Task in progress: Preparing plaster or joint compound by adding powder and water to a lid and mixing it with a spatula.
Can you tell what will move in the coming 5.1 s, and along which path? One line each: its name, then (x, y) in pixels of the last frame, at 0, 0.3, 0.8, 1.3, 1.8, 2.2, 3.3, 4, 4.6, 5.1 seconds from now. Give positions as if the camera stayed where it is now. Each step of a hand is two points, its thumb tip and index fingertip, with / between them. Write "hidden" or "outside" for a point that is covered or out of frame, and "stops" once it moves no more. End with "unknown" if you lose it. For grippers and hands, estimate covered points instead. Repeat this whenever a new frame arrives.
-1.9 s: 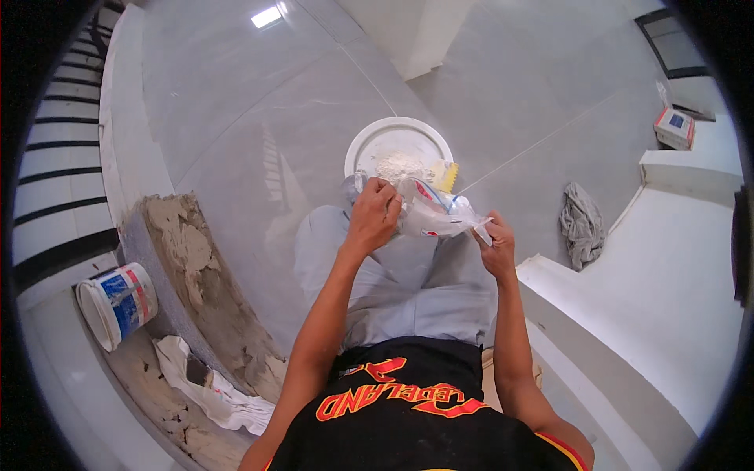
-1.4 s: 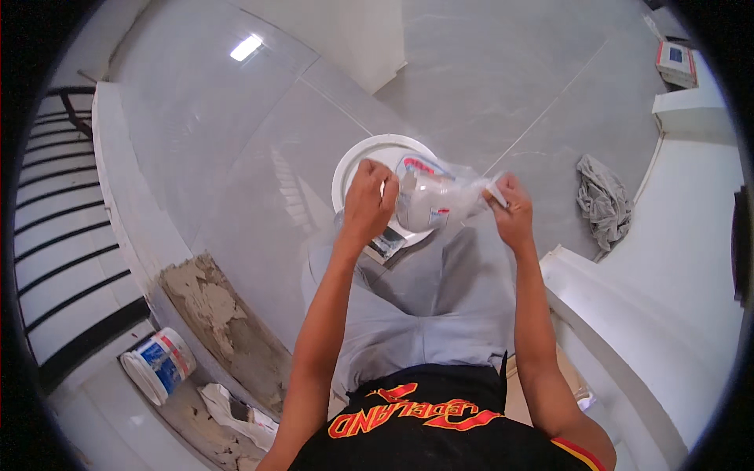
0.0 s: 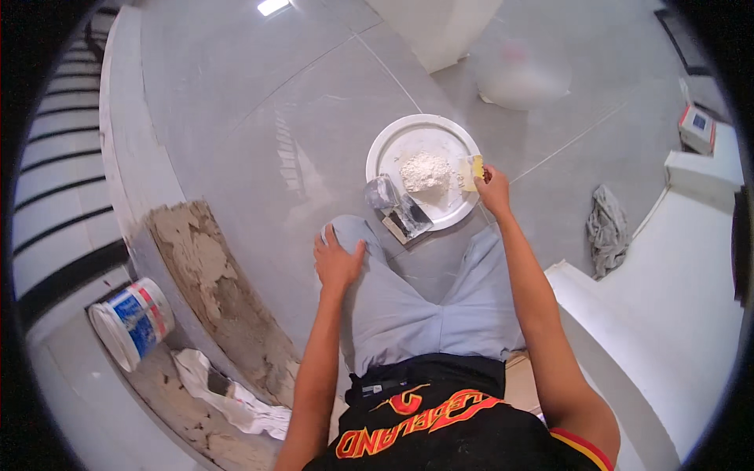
clear plastic bag of white powder: (518, 80) (518, 80) (518, 80) (518, 80) (518, 80) (518, 80) (518, 80) (518, 80) (526, 100) (531, 200)
yellow notched spreader: (471, 173) (444, 185) (445, 160) (445, 163) (437, 172) (447, 172) (471, 161) (470, 195) stops
left hand: (359, 242)/(327, 224) (361, 238)/(327, 221) (361, 237)/(327, 220) (365, 236)/(331, 218) (368, 234)/(334, 218) (367, 234)/(332, 219) (357, 235)/(324, 217) (371, 229)/(338, 212) (364, 231)/(330, 218) (459, 222)/(424, 175)
right hand: (474, 176)/(479, 171) (458, 183)/(455, 178) (456, 161)/(455, 156) (459, 161)/(457, 155) (451, 170)/(445, 161) (458, 172)/(457, 168) (475, 163)/(479, 159) (559, 116)/(570, 108) (540, 108)/(538, 110) (576, 195)/(571, 197)

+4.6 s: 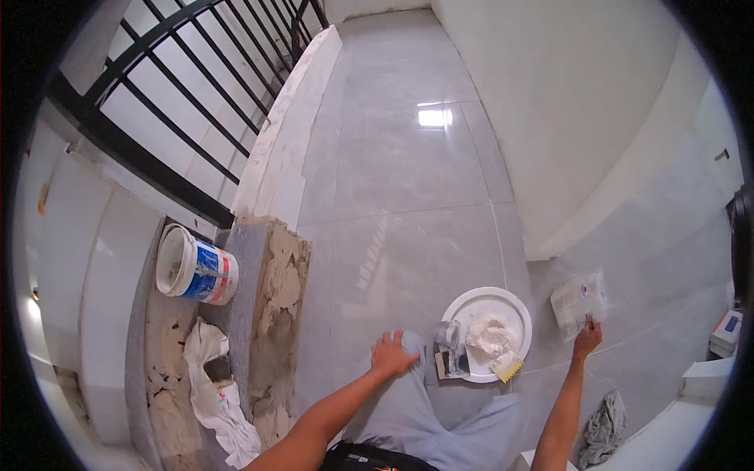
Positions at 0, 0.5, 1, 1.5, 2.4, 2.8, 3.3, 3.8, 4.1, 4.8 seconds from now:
clear plastic bag of white powder: (578, 304) (550, 372) (513, 374) (511, 371) (510, 366) (511, 365) (509, 365) (514, 378) (509, 390) (528, 388)
left hand: (414, 353)/(395, 329) (489, 377)/(482, 334) (502, 402)/(499, 361) (508, 397)/(503, 366) (514, 394)/(499, 367) (516, 394)/(502, 369) (515, 395)/(500, 367) (511, 406)/(491, 362) (496, 404)/(490, 369) (515, 364)/(505, 366)
right hand: (587, 313)/(586, 314) (583, 383)/(579, 385) (555, 372)/(552, 381) (549, 352)/(550, 357) (548, 340)/(550, 347) (546, 337)/(547, 344) (542, 337)/(546, 341) (562, 380)/(561, 381) (557, 408)/(554, 407) (556, 408)/(557, 404)

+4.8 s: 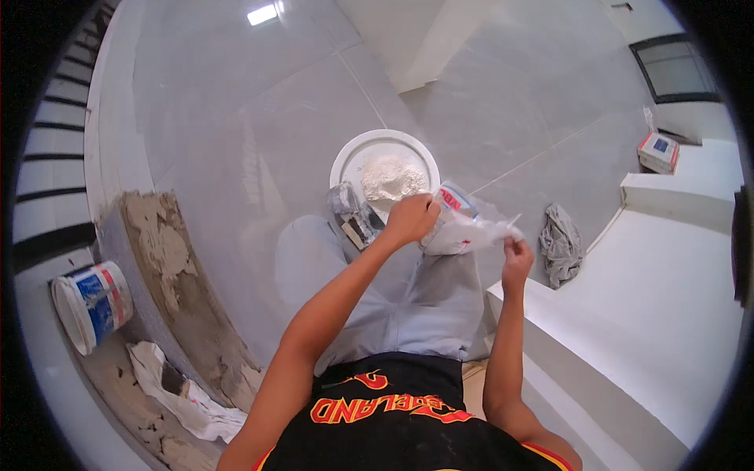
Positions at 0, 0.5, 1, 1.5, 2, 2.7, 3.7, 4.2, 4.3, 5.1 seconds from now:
clear plastic bag of white powder: (463, 224) (481, 121) (469, 97) stops
yellow notched spreader: (423, 205) (423, 205) (421, 206) (425, 198) (394, 173) (390, 180) (413, 166) (427, 194) (423, 196) (421, 195)
metal scraper with wooden grip: (363, 227) (363, 227) (363, 227) (363, 227) (363, 227) (363, 227) (363, 227) (367, 225) (363, 226) (400, 209)
left hand: (436, 202)/(426, 208) (460, 109)/(453, 108) (419, 94)/(410, 91) (314, 243)/(292, 228) (315, 240)/(292, 224) (315, 240)/(293, 225) (314, 238)/(293, 224) (376, 230)/(343, 234) (366, 226)/(338, 236) (393, 218)/(397, 210)
right hand: (505, 236)/(504, 231) (511, 133)/(510, 138) (420, 212)/(438, 203) (425, 202)/(431, 199) (406, 177)/(405, 173) (404, 188)/(400, 185) (424, 168)/(427, 164) (430, 195)/(430, 191) (425, 195)/(426, 192) (418, 195)/(415, 193)

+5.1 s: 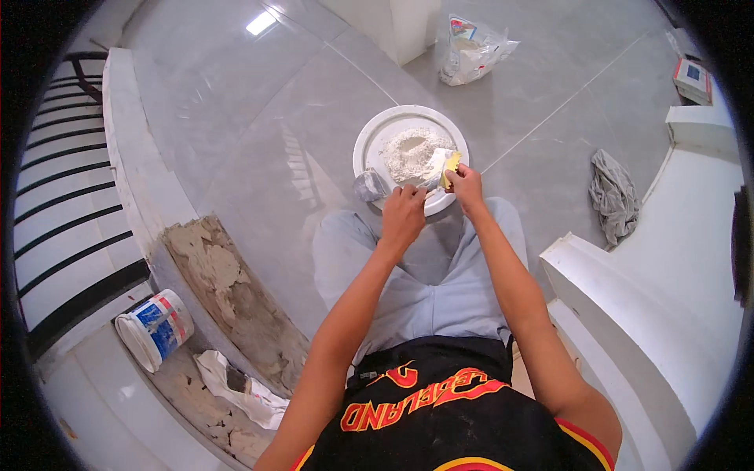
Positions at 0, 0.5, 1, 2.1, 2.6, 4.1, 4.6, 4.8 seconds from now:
yellow notched spreader: (445, 167) (450, 156) (451, 156) (441, 160) (436, 158) (430, 159) (417, 165) (420, 147)
metal scraper with wooden grip: (425, 186) (428, 178) (430, 175) (429, 163) (432, 164) (390, 167) (402, 179) (408, 178)
left hand: (421, 197)/(424, 187) (423, 188)/(429, 177) (426, 187)/(431, 176) (423, 176)/(430, 164) (424, 179)/(429, 169) (384, 180)/(394, 167) (393, 187)/(406, 175) (399, 189)/(410, 176)
right hand: (446, 167)/(443, 164) (452, 157)/(450, 160) (453, 157)/(451, 159) (441, 162)/(441, 166) (440, 162)/(438, 164) (460, 160)/(455, 155) (447, 165)/(443, 162) (448, 150)/(442, 147)

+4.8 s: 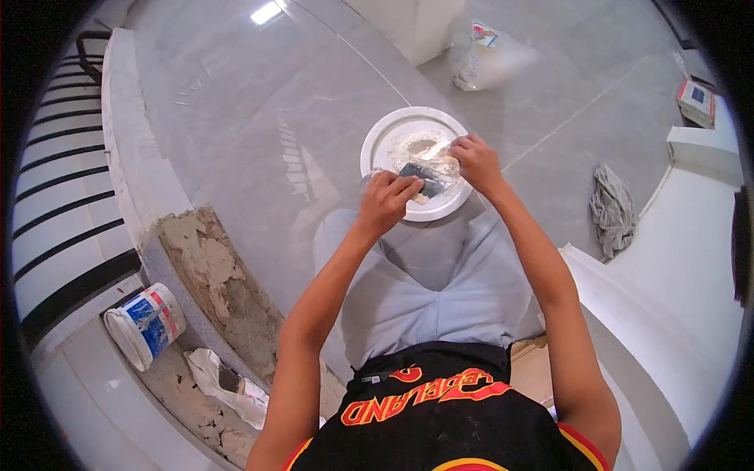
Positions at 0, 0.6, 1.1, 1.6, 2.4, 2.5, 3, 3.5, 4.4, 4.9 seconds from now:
yellow notched spreader: (438, 151) (453, 158) (455, 163) (464, 162) (468, 188) (460, 194) stops
metal scraper with wooden grip: (422, 181) (439, 180) (439, 165) (409, 169) (422, 196) (409, 204) (414, 209) stops
white bucket with blue label: (145, 324) (145, 324) (145, 324) (145, 324) (145, 324) (145, 324) (145, 324) (149, 331) (179, 279) (512, 126)
left hand: (408, 190)/(421, 179) (428, 198)/(434, 188) (423, 174)/(430, 166) (399, 179)/(402, 173) (432, 196)/(422, 206) (422, 195)/(399, 215) (171, 337)/(187, 313) (143, 349)/(148, 338) (156, 345)/(162, 321) (474, 149)/(473, 139)
right hand: (458, 154)/(453, 151) (469, 162)/(466, 159) (467, 165)/(464, 163) (475, 169)/(474, 164) (477, 189)/(478, 187) (464, 193)/(463, 193) (495, 184)/(494, 180) (461, 208)/(458, 206) (505, 200)/(500, 196) (586, 182)/(564, 170)

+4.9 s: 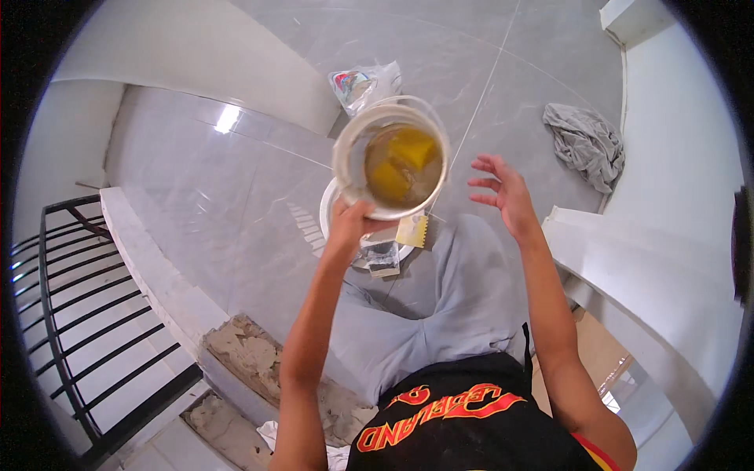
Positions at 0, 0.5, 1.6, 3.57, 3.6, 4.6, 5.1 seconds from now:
white bucket with blue label: (391, 159) (425, 122) (418, 130) stops
yellow sponge: (411, 147) (411, 147) (421, 114) (361, 211) (361, 211) (360, 212) (357, 221)
left hand: (371, 201)/(376, 188) (414, 149)/(413, 135) (343, 302)/(324, 302) unknown
right hand: (500, 156)/(479, 156) (457, 121)/(461, 104) (430, 107)/(426, 99) (383, 196)/(380, 191) (382, 194)/(378, 189) (375, 199)/(372, 182) (378, 207)/(372, 200)

